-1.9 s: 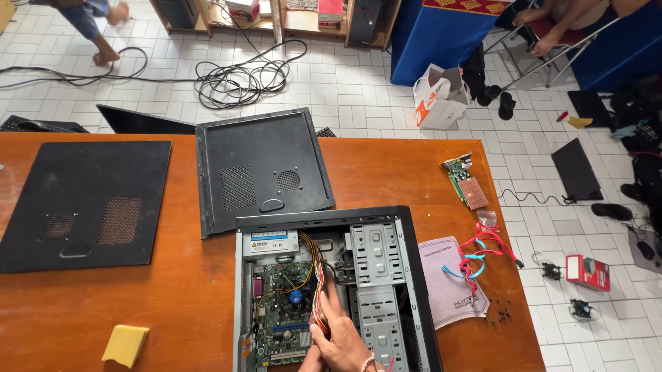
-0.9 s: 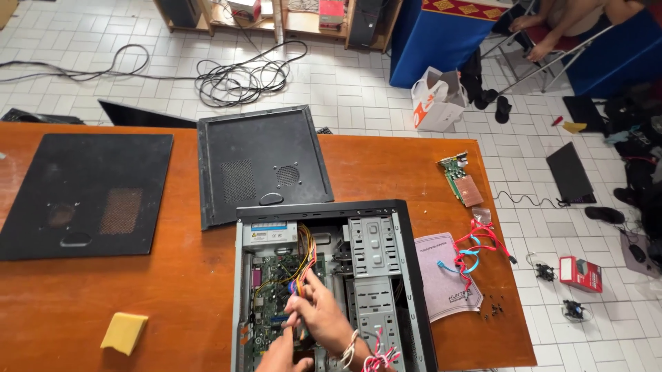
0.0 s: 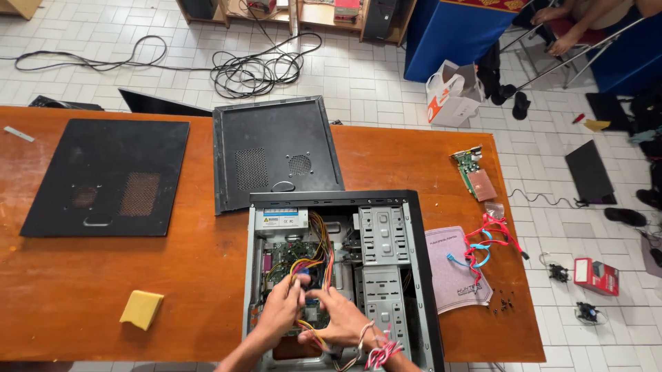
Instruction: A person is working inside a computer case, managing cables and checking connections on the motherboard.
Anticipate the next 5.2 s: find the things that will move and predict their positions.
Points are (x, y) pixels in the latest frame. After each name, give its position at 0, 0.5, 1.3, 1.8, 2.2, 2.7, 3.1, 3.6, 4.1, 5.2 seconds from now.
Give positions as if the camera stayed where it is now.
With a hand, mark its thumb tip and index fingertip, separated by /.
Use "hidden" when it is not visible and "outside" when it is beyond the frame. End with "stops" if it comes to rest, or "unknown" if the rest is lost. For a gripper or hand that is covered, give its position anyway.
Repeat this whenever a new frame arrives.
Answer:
multicolored motherboard power cable bundle: (329, 269) (326, 273) (334, 269) (335, 256) (337, 255) (334, 258) (334, 258) (341, 247) (330, 246) (338, 259)
yellow and black CPU power cable: (302, 265) (304, 264) (312, 271) (317, 264) (315, 263) (315, 264) (319, 260) (318, 257) (316, 237) (316, 244)
left hand: (299, 283)/(310, 283) (297, 280)/(305, 270) (301, 299)/(303, 275) (311, 291)/(316, 282) (308, 292)/(311, 296) (312, 288)/(323, 294) (324, 298)/(332, 297) (315, 295)/(320, 308) (328, 247)/(329, 251) (333, 221)/(334, 225)
right hand: (298, 338)/(305, 292) (307, 328)/(315, 319) (328, 314)/(336, 314) (319, 284)/(321, 283) (316, 289)/(321, 275) (317, 285)/(317, 270) (315, 286)/(323, 278) (335, 264)/(335, 271) (319, 274)/(317, 279) (347, 305)/(345, 273)

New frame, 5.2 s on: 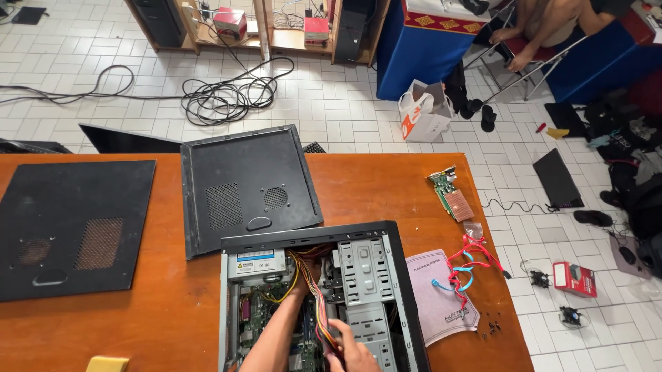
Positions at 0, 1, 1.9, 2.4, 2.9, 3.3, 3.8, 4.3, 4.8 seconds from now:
multicolored motherboard power cable bundle: (320, 305) (312, 317) (303, 318) (309, 318) (325, 308) (327, 307) (327, 309) (327, 307) (325, 316)
left hand: (314, 256)/(316, 261) (313, 348)/(315, 343) (286, 344)/(298, 338) (315, 350)/(313, 345) (310, 353)/(308, 331) (230, 347)/(226, 333) (236, 339)/(210, 322) (239, 342)/(220, 323) outside/(318, 363)
right hand: (332, 357)/(327, 321) (314, 366)/(311, 352) outside/(311, 365) outside/(321, 358) (320, 353)/(324, 350) (316, 355)/(315, 348) (332, 359)/(322, 343) (323, 360)/(323, 344) (325, 369)/(317, 355)

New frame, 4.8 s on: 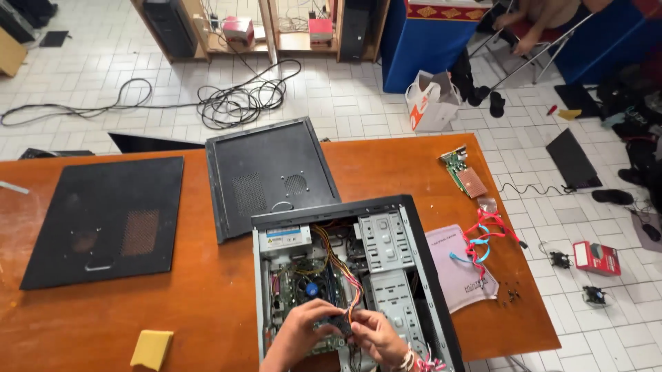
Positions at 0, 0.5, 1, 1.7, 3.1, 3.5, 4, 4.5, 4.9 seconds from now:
left hand: (341, 333)/(346, 312) (349, 334)/(350, 316) (353, 340)/(352, 325) (267, 309)/(252, 291) (270, 306)/(259, 294) stops
right hand: (351, 325)/(343, 315) (348, 326)/(357, 332) (351, 331)/(354, 336) (344, 321)/(347, 324) (350, 296)/(367, 290) (347, 297)/(357, 295) (346, 297)/(353, 298) stops

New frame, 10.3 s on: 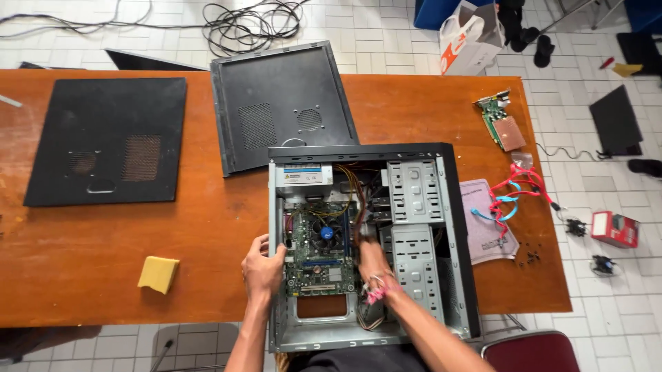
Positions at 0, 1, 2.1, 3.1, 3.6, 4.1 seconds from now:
yellow and black CPU power cable: (344, 208) (347, 207) (360, 204) (367, 198) (372, 195) (373, 194)
right hand: (360, 260)/(364, 245) (293, 250)/(287, 242) (325, 232)/(316, 229) (349, 219)/(342, 217) (355, 229)/(353, 219) (353, 228)/(352, 217)

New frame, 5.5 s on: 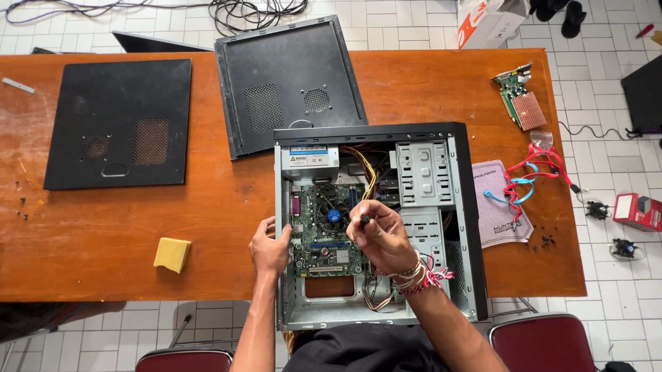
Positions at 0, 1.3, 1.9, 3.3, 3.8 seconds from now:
yellow and black CPU power cable: (371, 177) (370, 177) (383, 178) (382, 165) (380, 161)
right hand: (368, 219)/(362, 212) (361, 220)/(358, 210) (340, 227)/(340, 216) (324, 196)/(316, 187) (324, 195)/(326, 198)

